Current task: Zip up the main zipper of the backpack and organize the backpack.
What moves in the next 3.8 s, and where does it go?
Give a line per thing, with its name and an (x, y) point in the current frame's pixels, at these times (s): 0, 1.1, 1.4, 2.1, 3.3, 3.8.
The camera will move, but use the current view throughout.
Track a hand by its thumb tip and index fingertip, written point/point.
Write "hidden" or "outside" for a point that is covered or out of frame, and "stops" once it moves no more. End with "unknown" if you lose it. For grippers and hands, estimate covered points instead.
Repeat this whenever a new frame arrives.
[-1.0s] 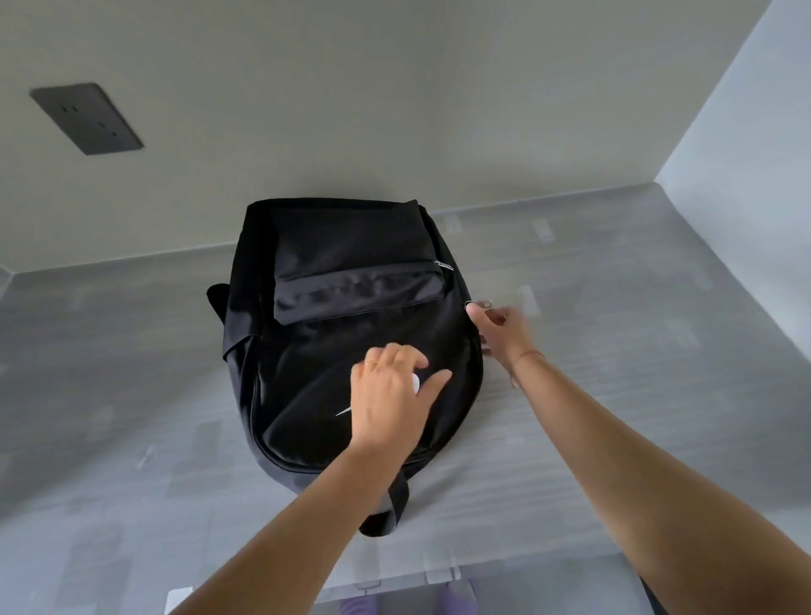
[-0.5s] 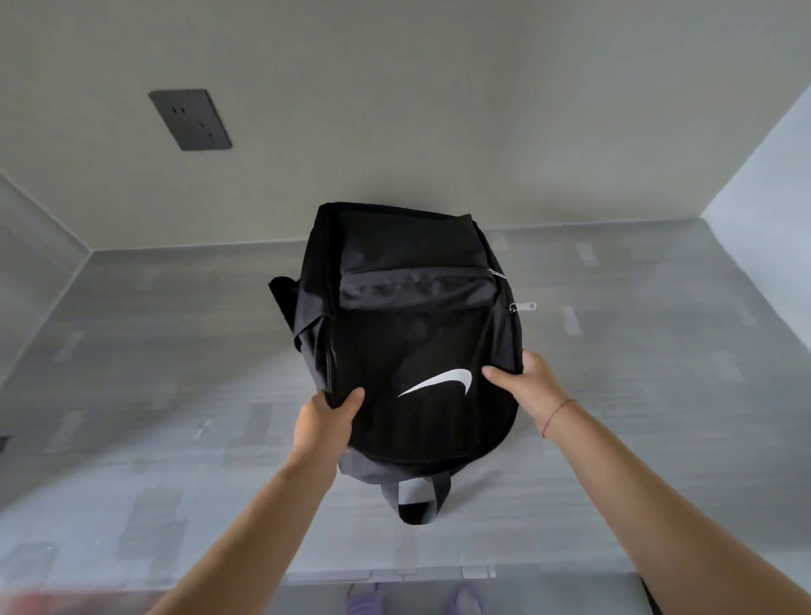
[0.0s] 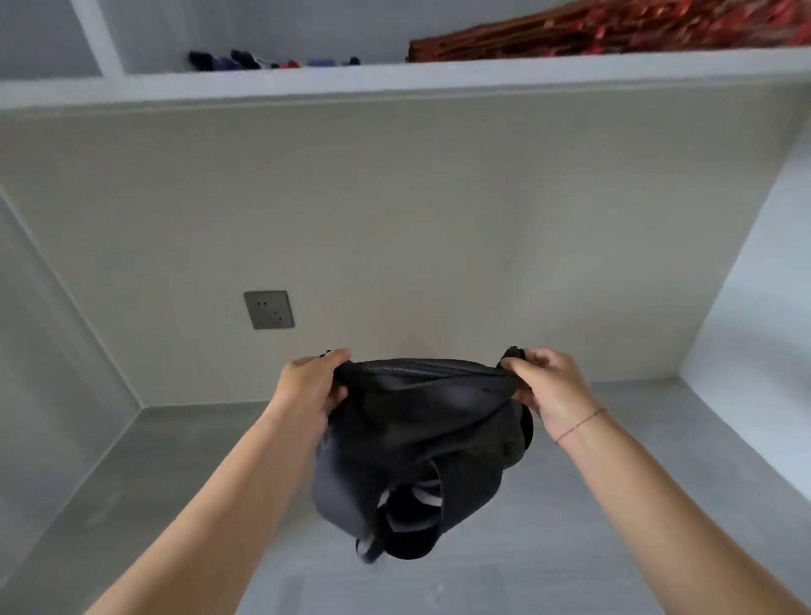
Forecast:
black Nike backpack: (418, 444) (398, 413) (394, 424) (401, 411) (407, 417) (402, 365)
left hand: (351, 353)/(345, 361) (391, 310)/(380, 312) (366, 308)/(353, 284) (444, 384)/(404, 350) (378, 459)/(331, 405) (353, 329)/(330, 323)
right hand: (501, 362)/(507, 363) (423, 354)/(461, 355) (382, 348)/(422, 370) (403, 340)/(433, 352) (455, 340)/(466, 352) (453, 304)/(459, 325)

